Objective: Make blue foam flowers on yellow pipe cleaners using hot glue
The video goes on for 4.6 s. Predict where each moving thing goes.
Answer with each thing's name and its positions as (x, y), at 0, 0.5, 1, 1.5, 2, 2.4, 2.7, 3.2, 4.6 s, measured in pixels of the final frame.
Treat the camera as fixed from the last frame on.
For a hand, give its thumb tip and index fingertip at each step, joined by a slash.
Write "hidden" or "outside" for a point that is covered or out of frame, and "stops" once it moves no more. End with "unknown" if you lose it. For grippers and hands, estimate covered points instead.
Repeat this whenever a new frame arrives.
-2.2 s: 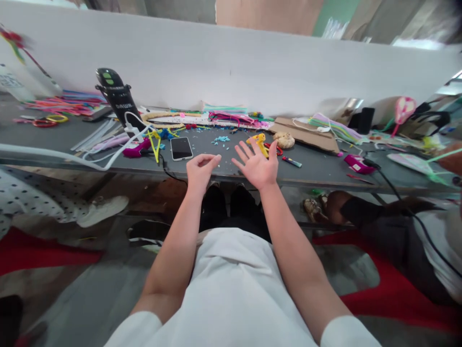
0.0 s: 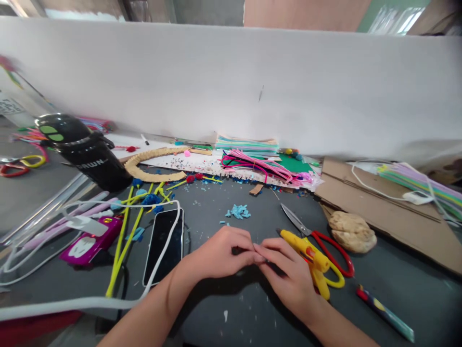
yellow hot glue gun: (308, 253) (308, 253) (308, 253) (310, 257) (295, 225) (305, 213) (305, 214) (306, 215) (309, 212)
left hand: (263, 258)/(259, 266) (248, 228)/(247, 232) (235, 197)/(232, 199) (230, 204)/(231, 206) (228, 205)/(229, 207) (227, 204)/(227, 207) (228, 211)/(231, 208) (234, 217)/(238, 213) (237, 214)/(241, 215)
right hand: (262, 261)/(253, 251) (265, 257)/(271, 274) (283, 231)/(272, 222) (322, 283)/(331, 274) (299, 246)/(305, 250) (306, 232)/(314, 240) (304, 233)/(315, 239) (308, 238)/(321, 245) (287, 168)/(288, 166)

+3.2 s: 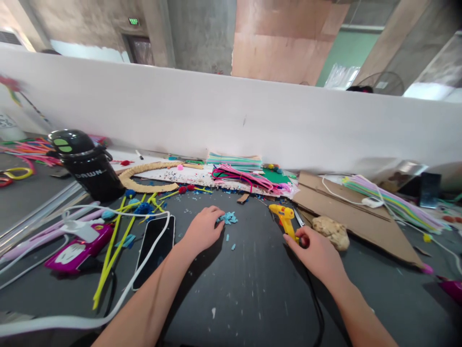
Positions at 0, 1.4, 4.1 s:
right hand: (287, 236)/(298, 242) (268, 179)/(269, 178) (317, 162)/(321, 159)

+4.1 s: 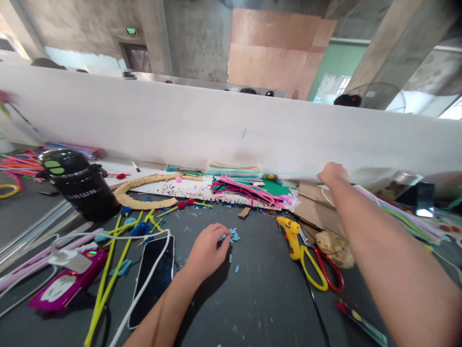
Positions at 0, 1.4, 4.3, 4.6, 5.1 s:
light blue pipe cleaners: (289, 177) (215, 208) (224, 224) (229, 237) (231, 217)
left hand: (229, 236)/(232, 237) (194, 214)/(199, 211) (213, 213)/(214, 217) (219, 217)/(218, 221) (227, 217)/(227, 216)
right hand: (318, 174)/(322, 171) (251, 209)/(249, 210) (331, 169)/(331, 169) (342, 171)/(339, 174) (268, 246)/(271, 256)

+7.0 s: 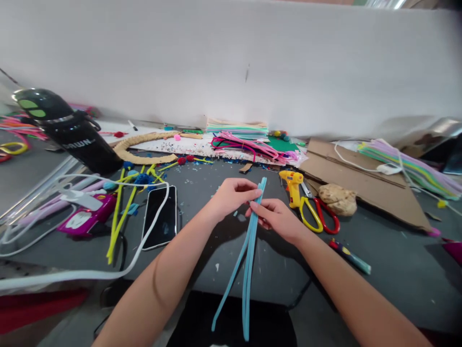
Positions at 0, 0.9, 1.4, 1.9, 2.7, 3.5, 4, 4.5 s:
light blue pipe cleaners: (249, 246) (247, 250) (247, 249) (247, 249) (245, 249) (240, 252) (239, 254) (236, 257)
left hand: (265, 191)/(260, 193) (264, 193)/(260, 189) (265, 195)/(261, 189) (264, 192)/(259, 186) (265, 193)/(262, 188) (269, 200)/(265, 195) (269, 206)/(266, 202) (267, 210)/(266, 208)
right hand: (251, 203)/(246, 217) (248, 209)/(244, 225) (248, 212)/(247, 229) (263, 199)/(262, 200) (259, 201)/(259, 186) (268, 193)/(265, 193) (267, 194)/(266, 197) (263, 198)/(263, 203)

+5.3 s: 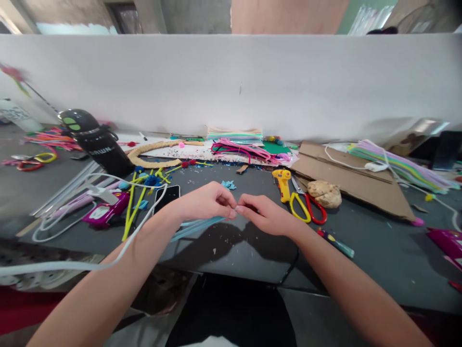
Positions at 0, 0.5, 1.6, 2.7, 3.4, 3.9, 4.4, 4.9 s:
red and yellow scissors: (303, 200) (303, 200) (303, 200) (303, 200) (300, 199) (305, 198) (305, 187) (283, 179)
light blue pipe cleaners: (193, 227) (192, 185) (194, 195) (195, 196) (192, 195) (188, 194) (185, 196) (175, 192)
left hand: (237, 215)/(237, 217) (241, 192)/(236, 199) (240, 193)/(235, 202) (244, 198)/(242, 206) (236, 192)/(233, 200) (234, 189)/(231, 197) (232, 187)/(225, 196) (220, 174)/(220, 182)
right hand: (239, 209)/(242, 216) (253, 190)/(255, 198) (248, 195)/(247, 198) (248, 194)/(248, 204) (305, 208)/(313, 213) (304, 206)/(311, 202) (302, 195)/(309, 192) (265, 183)/(272, 189)

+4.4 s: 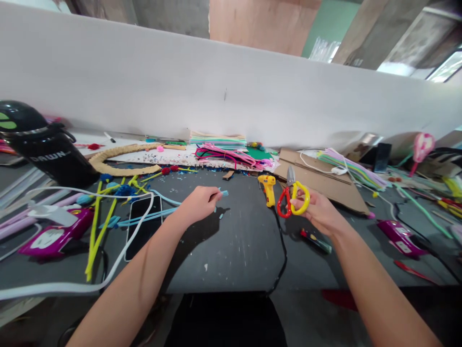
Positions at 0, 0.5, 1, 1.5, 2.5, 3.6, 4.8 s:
red and yellow scissors: (292, 193) (273, 186) (247, 207) (243, 209) stops
light blue pipe cleaners: (170, 209) (157, 205) (157, 206) (164, 207) (167, 209) (168, 209) (161, 222)
left hand: (221, 196)/(215, 205) (209, 182)/(208, 191) (205, 175)/(205, 186) (212, 179)/(211, 189) (216, 183)/(215, 193) (217, 182)/(217, 191) (217, 193)/(214, 201)
right hand: (290, 201)/(294, 197) (256, 191)/(262, 196) (239, 216)/(253, 219) (234, 215)/(249, 220) (234, 216)/(243, 223) (234, 218)/(243, 223) (237, 219)/(250, 228)

